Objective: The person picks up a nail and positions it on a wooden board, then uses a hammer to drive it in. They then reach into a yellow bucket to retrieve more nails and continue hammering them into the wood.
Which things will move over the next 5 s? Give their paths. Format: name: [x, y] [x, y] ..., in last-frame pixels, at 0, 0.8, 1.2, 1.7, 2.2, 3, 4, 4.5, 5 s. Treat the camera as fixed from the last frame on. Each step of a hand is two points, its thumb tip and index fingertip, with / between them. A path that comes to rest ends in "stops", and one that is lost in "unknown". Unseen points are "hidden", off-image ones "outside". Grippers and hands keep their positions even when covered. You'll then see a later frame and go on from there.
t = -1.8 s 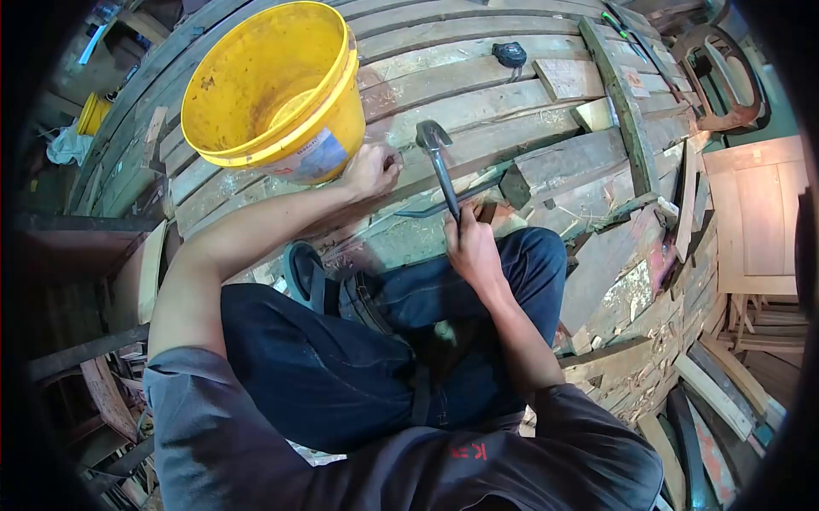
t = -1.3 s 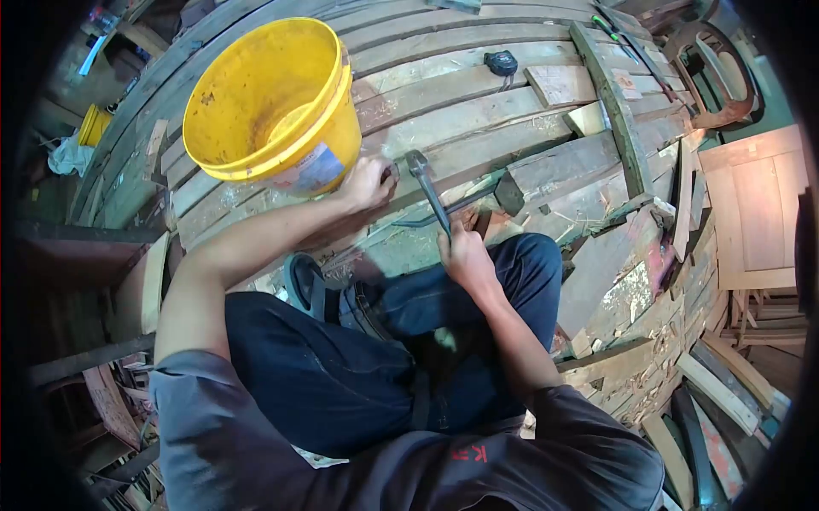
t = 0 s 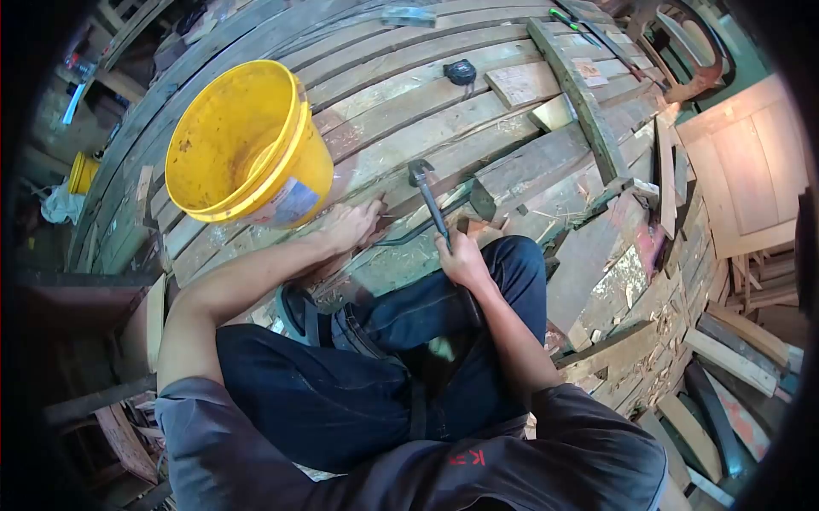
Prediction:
claw hammer: [436, 215] [432, 191] [427, 218] [427, 218] [427, 218] [427, 218] [427, 218] [427, 218] [412, 238]
short flat wooden board: [527, 83] [527, 83] [527, 83] [531, 79] [531, 79] [535, 79] [503, 93] [478, 105] [478, 105]
left hand: [376, 221]/[377, 207] [387, 223]/[386, 215] [395, 209]/[391, 203] [396, 195]/[394, 189] [398, 191]/[395, 186] [395, 189]/[391, 185] [390, 172]/[387, 167] [389, 169]/[387, 169] [377, 83]/[383, 88]
right hand: [436, 234]/[447, 242] [435, 228]/[449, 221] [440, 201]/[454, 202] [502, 103]/[526, 83] [504, 98]/[518, 82] [493, 100]/[514, 70] [470, 138]/[433, 89] [416, 202]/[433, 167] [409, 258]/[413, 254]

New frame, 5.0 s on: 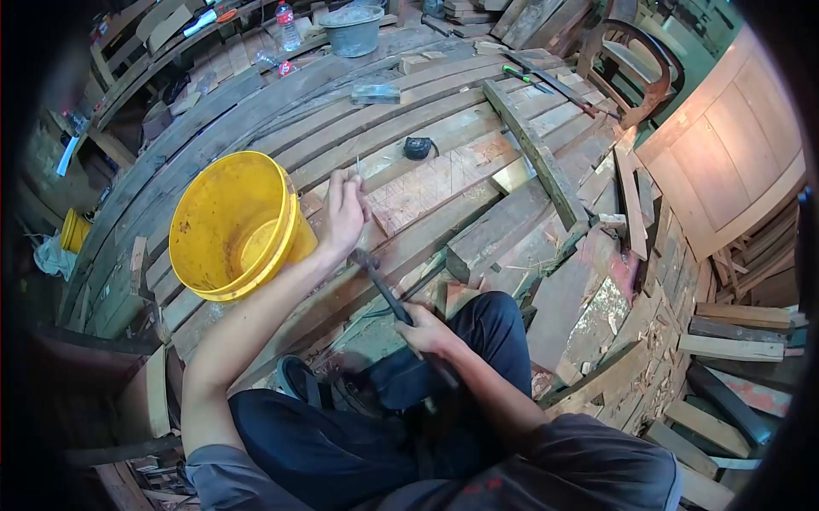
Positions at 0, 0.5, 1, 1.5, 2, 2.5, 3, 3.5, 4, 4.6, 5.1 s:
claw hammer: [397, 308] [436, 286] [437, 284] [438, 280] [439, 279] [436, 282] [416, 285] [413, 279] [411, 277] [408, 277] [406, 281]
short flat wooden board: [438, 179] [438, 179] [438, 179] [438, 179] [420, 204] [408, 204] [400, 205] stops
thin metal nail: [357, 166] hidden hidden hidden hidden hidden [378, 247] stops
left hand: [354, 176]/[360, 180] [396, 181]/[386, 177] [411, 190]/[400, 187] [396, 193]/[390, 191] [362, 233]/[358, 225] [371, 246]/[369, 239] [370, 252]/[368, 248] stops
right hand: [396, 326]/[399, 321] [430, 308]/[432, 304] [433, 305]/[434, 298] [436, 305]/[434, 290] [437, 306]/[434, 295] [431, 304]/[433, 299] [415, 294]/[417, 307] [411, 285]/[411, 300] [410, 287]/[410, 301] stops

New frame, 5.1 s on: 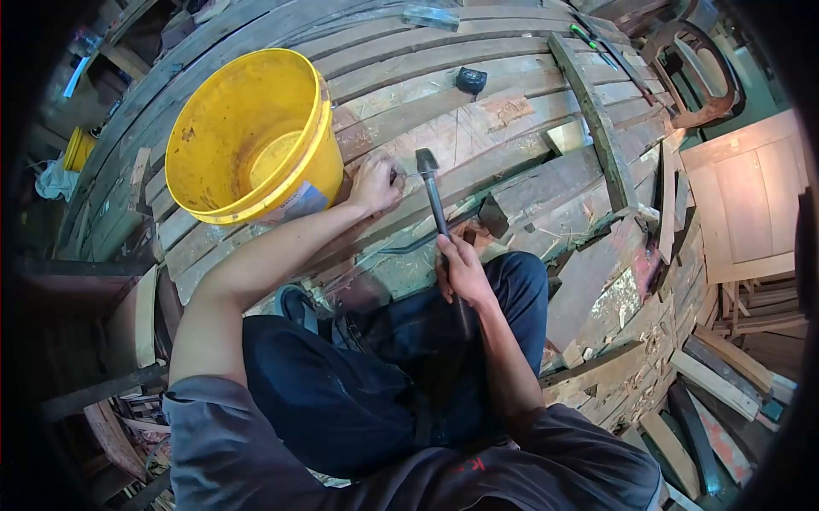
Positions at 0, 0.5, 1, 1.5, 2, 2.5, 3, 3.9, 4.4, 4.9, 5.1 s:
claw hammer: [440, 225] [442, 222] [443, 222] [443, 223] [447, 219] [449, 225] [466, 228] [463, 224] [443, 223] stops

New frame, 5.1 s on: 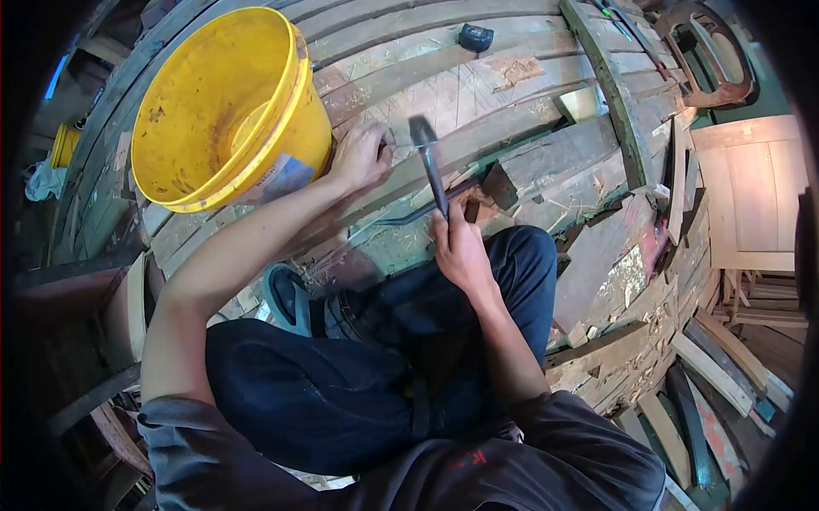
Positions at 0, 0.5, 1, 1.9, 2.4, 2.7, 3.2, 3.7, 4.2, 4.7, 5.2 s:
claw hammer: [439, 197] [446, 195] [446, 198] [443, 196] [474, 193] [474, 199] stops
thin metal nail: [401, 147] [400, 145] [401, 145] [400, 144] [408, 138] [448, 140] [518, 173] [522, 147] [427, 131] [398, 149] [398, 152]
left hand: [386, 148]/[386, 145] [387, 150]/[386, 146] [384, 147]/[385, 144] [388, 146]/[385, 143] [396, 142]/[390, 141] [443, 142]/[443, 148] [506, 168]/[512, 180] [498, 151]/[501, 176] [423, 131]/[416, 132] [385, 148]/[384, 144] [387, 149]/[385, 147]
right hand: [436, 214]/[444, 219] [439, 217]/[447, 224] [442, 216]/[448, 224] [440, 215]/[446, 223] [470, 204]/[461, 217] [469, 205]/[465, 220] [464, 209]/[455, 214] [462, 210]/[454, 216] [461, 210]/[453, 212] [461, 209]/[455, 216] [464, 206]/[459, 224]

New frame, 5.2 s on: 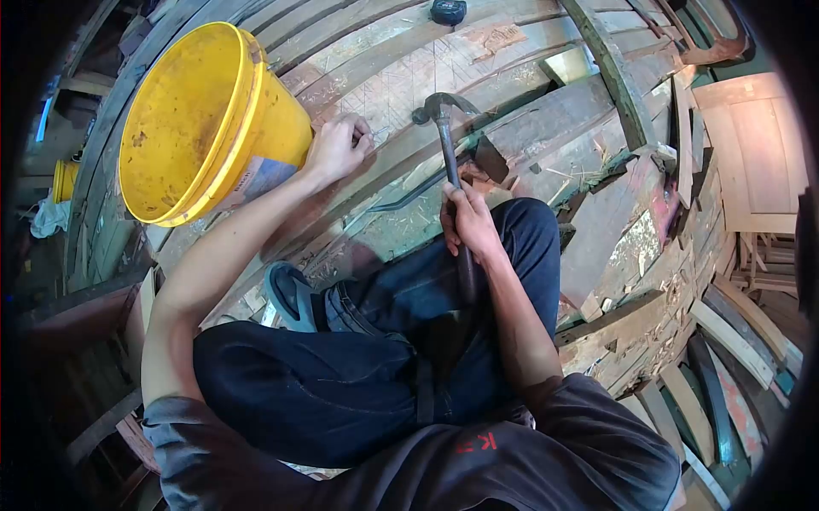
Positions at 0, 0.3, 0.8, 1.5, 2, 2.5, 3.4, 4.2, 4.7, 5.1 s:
claw hammer: [453, 176] [451, 175] [433, 170] [434, 172] [439, 170] [443, 182] [433, 184] [436, 182] [438, 178] [424, 177]
right hand: [448, 184]/[445, 202] [453, 179]/[444, 205] [437, 177]/[431, 209] [439, 174]/[432, 205] [445, 174]/[436, 203] [431, 187]/[435, 195] [426, 188]/[433, 201] [426, 189]/[436, 189] [435, 207]/[442, 195] [424, 194]/[429, 173]

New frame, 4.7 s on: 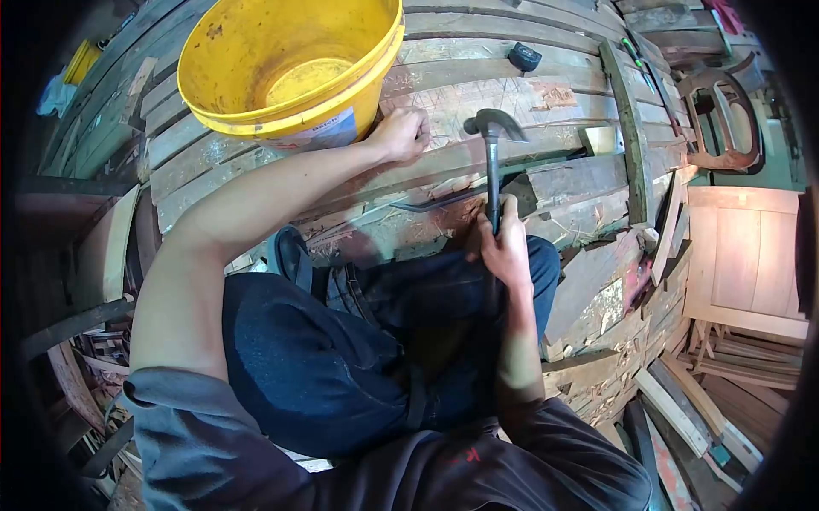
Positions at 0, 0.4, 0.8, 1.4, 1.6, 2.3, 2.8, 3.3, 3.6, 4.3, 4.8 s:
claw hammer: [494, 195] [482, 190] [483, 189] [481, 190] [482, 192] [484, 186] [482, 191] [480, 181] [482, 184] [481, 179] [526, 188]
right hand: [483, 219]/[491, 211] [479, 205]/[486, 189] [481, 203]/[487, 186] [479, 208]/[486, 185] [482, 209]/[487, 186] [482, 205]/[490, 185] [480, 205]/[486, 189] [477, 199]/[485, 178] [477, 205]/[484, 187] [476, 199]/[485, 183] [518, 203]/[517, 202]

